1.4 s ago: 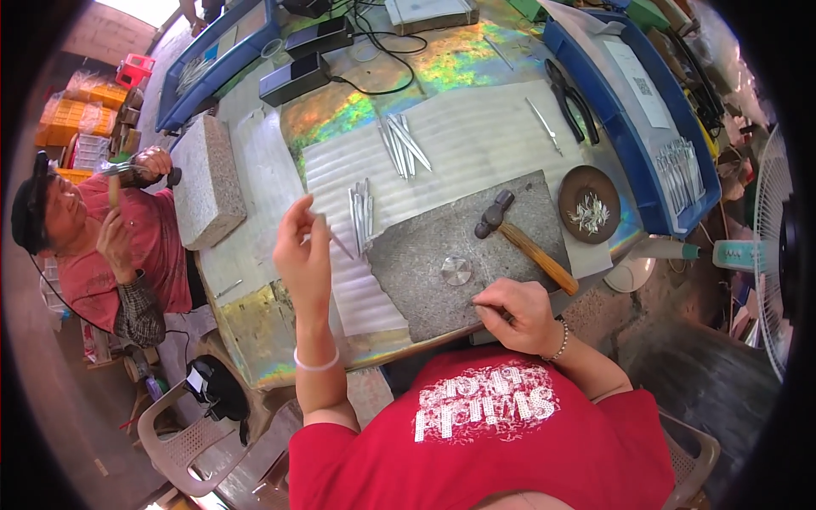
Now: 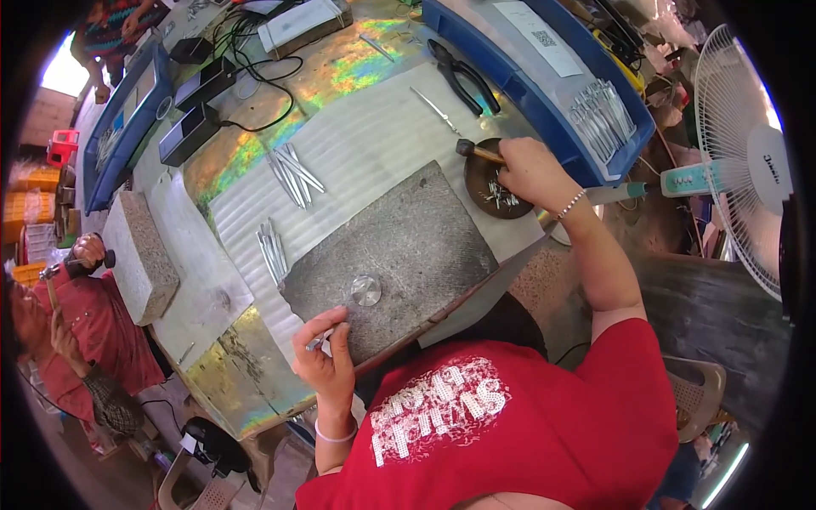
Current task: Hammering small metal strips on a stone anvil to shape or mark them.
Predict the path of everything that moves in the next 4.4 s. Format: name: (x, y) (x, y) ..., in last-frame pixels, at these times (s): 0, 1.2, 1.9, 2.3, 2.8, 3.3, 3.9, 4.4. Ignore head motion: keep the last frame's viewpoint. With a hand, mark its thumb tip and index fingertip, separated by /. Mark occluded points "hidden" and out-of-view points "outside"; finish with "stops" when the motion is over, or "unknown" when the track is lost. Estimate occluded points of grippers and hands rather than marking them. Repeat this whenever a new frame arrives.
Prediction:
ball-peen hammer with wooden handle: (482, 153) (502, 197) (414, 297) (426, 296) (406, 273) (397, 245) (417, 258) (418, 258)
slim silver metal strip: (321, 338) (331, 333) (335, 337) (341, 333) (300, 345) (303, 321) (320, 314) (366, 332)
left hand: (342, 325)/(325, 320) (359, 338)/(350, 325) (344, 344)/(357, 333) (342, 336)/(354, 328) (301, 345)/(311, 339) (337, 315)/(336, 310) (350, 304)/(350, 300) (365, 306)/(364, 300)
right hand: (505, 170)/(509, 161) (473, 244)/(476, 237) (384, 349)/(389, 338) (385, 342)/(388, 335) (388, 326)/(386, 275) (397, 286)/(386, 258) (416, 298)/(403, 274) (415, 300)/(404, 277)

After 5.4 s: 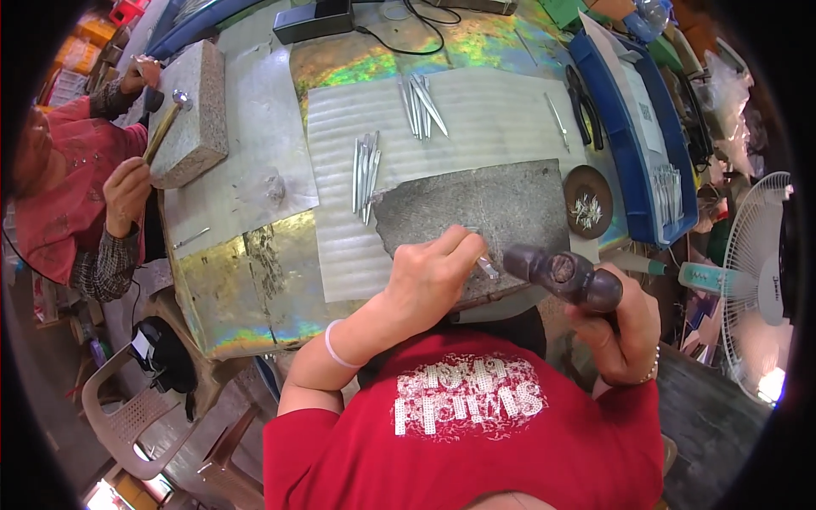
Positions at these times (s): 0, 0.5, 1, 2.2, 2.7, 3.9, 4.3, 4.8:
ball-peen hammer with wooden handle: (576, 288) (552, 301) (541, 309) (525, 229) (550, 257) (550, 294) (546, 228) (536, 220)
slim silver metal strip: (485, 264) (479, 263) (478, 266) (415, 223) (430, 236) (479, 261) (404, 225) (435, 208)
left hand: (462, 259)/(475, 252) (466, 256)/(478, 251) (459, 259)/(471, 252) (460, 243)/(464, 240) (456, 245)/(460, 243) (467, 253)/(480, 249) (452, 245)/(460, 247) (459, 221)/(454, 200)
right hand: (570, 325)/(579, 275) (566, 332)/(569, 279) (564, 338)/(558, 289) (532, 258)/(535, 223) (533, 296)/(539, 264) (572, 332)/(571, 285) (560, 264)/(562, 221) (575, 198)/(574, 170)

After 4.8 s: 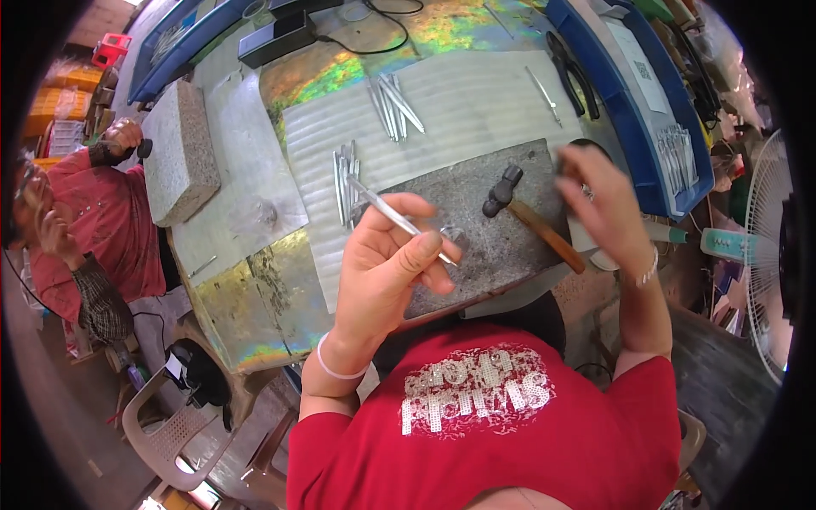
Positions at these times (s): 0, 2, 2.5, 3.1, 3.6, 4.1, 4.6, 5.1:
ball-peen hammer with wooden handle: (525, 215) (525, 215) (525, 215) (525, 215) (525, 215) (525, 215) (522, 210) (536, 237)
slim silver metal strip: (403, 222) (507, 295) (493, 317) (489, 322) (406, 269) (405, 270) (407, 249) (411, 260)
slim silver metal strip: (543, 96) (516, 296) (505, 302) (502, 308) (575, 160) (527, 85) (533, 94) (533, 94)
left hand: (426, 233)/(424, 209) (493, 317)/(491, 304) (500, 305)/(492, 298) (508, 304)/(496, 304) (434, 290)/(414, 264) (428, 275)/(424, 267) (434, 252)/(437, 246) (442, 255)/(443, 249)
right hand: (568, 183)/(564, 151) (500, 313)/(507, 298) (508, 260)/(518, 271) (503, 257)/(515, 272) (580, 102)/(574, 123) (536, 113)/(539, 95) (547, 248)/(545, 212) (544, 262)/(543, 233)

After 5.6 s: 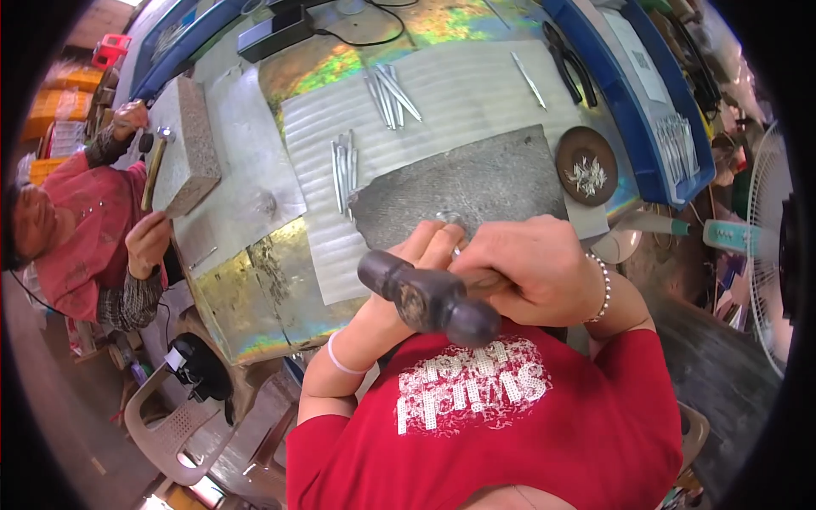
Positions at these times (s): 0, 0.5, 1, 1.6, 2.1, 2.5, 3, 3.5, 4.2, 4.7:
ball-peen hammer with wooden handle: (446, 293) (531, 296) (600, 316) (524, 199) (508, 191) stops
slim silver metal strip: (456, 252) (474, 249) (483, 247) (363, 217) (385, 210) (381, 233) (441, 249) (471, 268) (499, 272) (473, 311)
slim silver metal strip: (529, 80) (529, 80) (529, 80) (529, 80) (529, 80) (513, 59) (556, 245) (492, 284) (505, 271) (483, 300)
left hand: (468, 271)/(461, 243) (452, 248)/(459, 236) (463, 244)/(464, 233) (394, 227)/(411, 226) (415, 228)/(402, 188) (399, 246)/(405, 227) (439, 253)/(448, 220) (465, 285)/(472, 265) (479, 289)/(483, 274) (490, 289)/(482, 289)
right hand: (474, 297)/(462, 272) (551, 324)/(551, 281) (580, 330)/(572, 281) (546, 229)/(537, 189) (541, 177)/(538, 144) (519, 67)/(523, 64) (550, 224)/(537, 222) (499, 271)/(489, 268) (486, 285)/(495, 264) (491, 256)/(505, 263)

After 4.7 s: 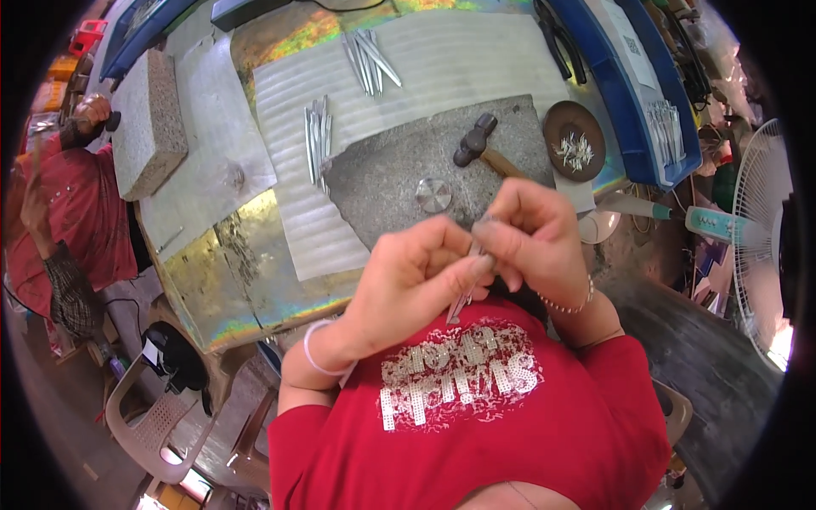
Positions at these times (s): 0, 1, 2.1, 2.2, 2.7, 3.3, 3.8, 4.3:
slim silver metal strip: (462, 287) (490, 281) (490, 251) (491, 248) (515, 255) (547, 277) (542, 284) (538, 298)
slim silver metal strip: (474, 274) (499, 271) (501, 239) (503, 236) (538, 230) (564, 259) (559, 269) (553, 283)
left hand: (481, 262)/(472, 263) (524, 268)/(485, 265) (515, 241)/(485, 236) (518, 235)/(486, 233) (550, 244)/(520, 230) (572, 275)/(547, 262) (564, 290)/(540, 270) (558, 308)/(535, 289)
right hand: (483, 226)/(497, 234) (514, 208)/(525, 224) (522, 184)/(528, 203) (522, 183)/(527, 202) (562, 186)/(561, 199) (586, 218)/(584, 234) (574, 236)/(576, 248) (571, 248)/(573, 259)

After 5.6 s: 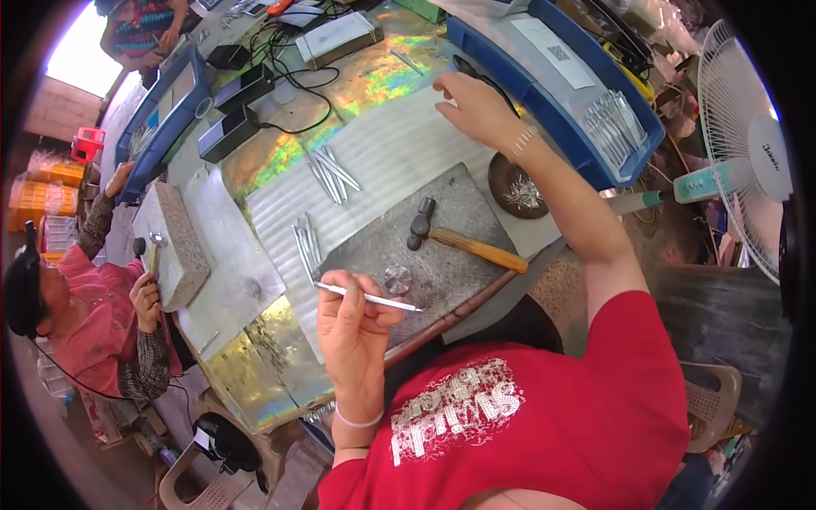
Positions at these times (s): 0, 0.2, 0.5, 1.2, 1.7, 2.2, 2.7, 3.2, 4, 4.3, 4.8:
ball-peen hammer with wooden handle: (456, 240) (456, 240) (456, 240) (456, 240) (456, 240) (456, 240) (456, 240) (456, 240) (437, 233) (461, 226) (510, 151)
slim silver metal strip: (369, 297) (390, 291) (457, 310) (448, 336) (446, 332) (416, 301) (311, 192) (319, 181) hidden hidden hidden
slim silver metal strip: (469, 137) (463, 119) stops
slim silver metal strip: hidden hidden hidden hidden hidden hidden hidden hidden (274, 252) (294, 307) (360, 324)
left hand: (346, 290)/(347, 279) (367, 284)/(367, 285) (433, 326)/(430, 325) (447, 351)/(445, 343) (442, 342)/(445, 328) (377, 319)/(379, 304) (298, 165)/(302, 166) (293, 177)/(283, 171) (272, 258)/(264, 236) (283, 305)/(264, 289) (367, 318)/(363, 312)
right hand: (442, 102)/(443, 86) (446, 292)/(425, 262) (461, 309)/(454, 296) (432, 312)/(432, 311) (429, 307)/(428, 306) (428, 289)/(423, 282) (434, 300)/(430, 288) (432, 309)/(430, 297) (468, 258)/(460, 229) (482, 247)/(476, 223) (520, 175)/(526, 170)

